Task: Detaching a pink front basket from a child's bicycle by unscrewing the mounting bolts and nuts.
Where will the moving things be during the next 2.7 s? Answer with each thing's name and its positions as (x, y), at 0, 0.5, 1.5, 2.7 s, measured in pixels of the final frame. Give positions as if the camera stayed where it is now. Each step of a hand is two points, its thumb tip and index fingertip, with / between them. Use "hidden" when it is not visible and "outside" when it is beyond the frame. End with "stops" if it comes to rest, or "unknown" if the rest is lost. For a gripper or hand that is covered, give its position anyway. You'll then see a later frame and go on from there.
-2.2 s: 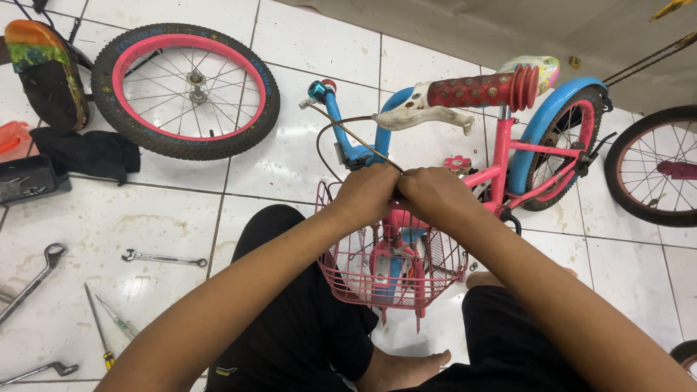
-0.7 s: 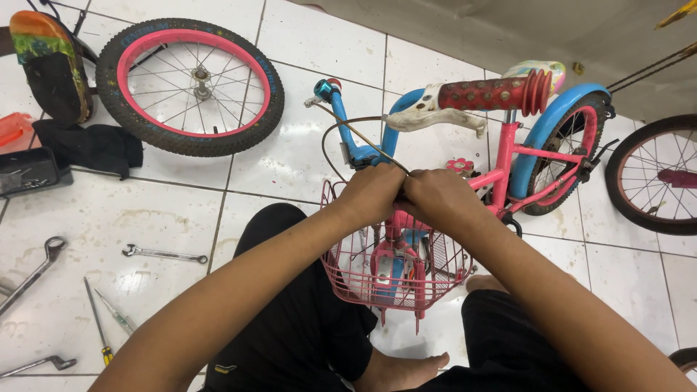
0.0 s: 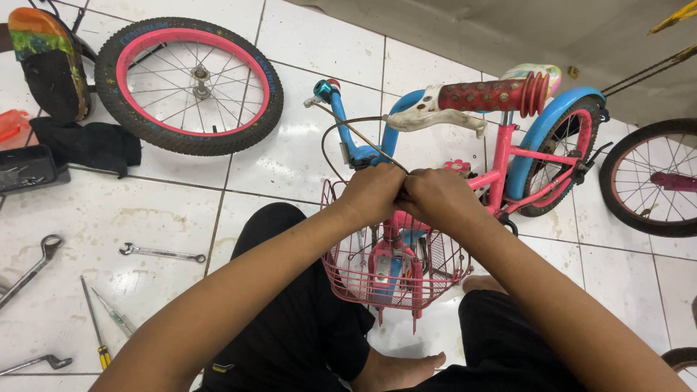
right hand: (402, 208)/(416, 198) (403, 208)/(419, 200) (401, 206)/(414, 201) (425, 195)/(430, 184)

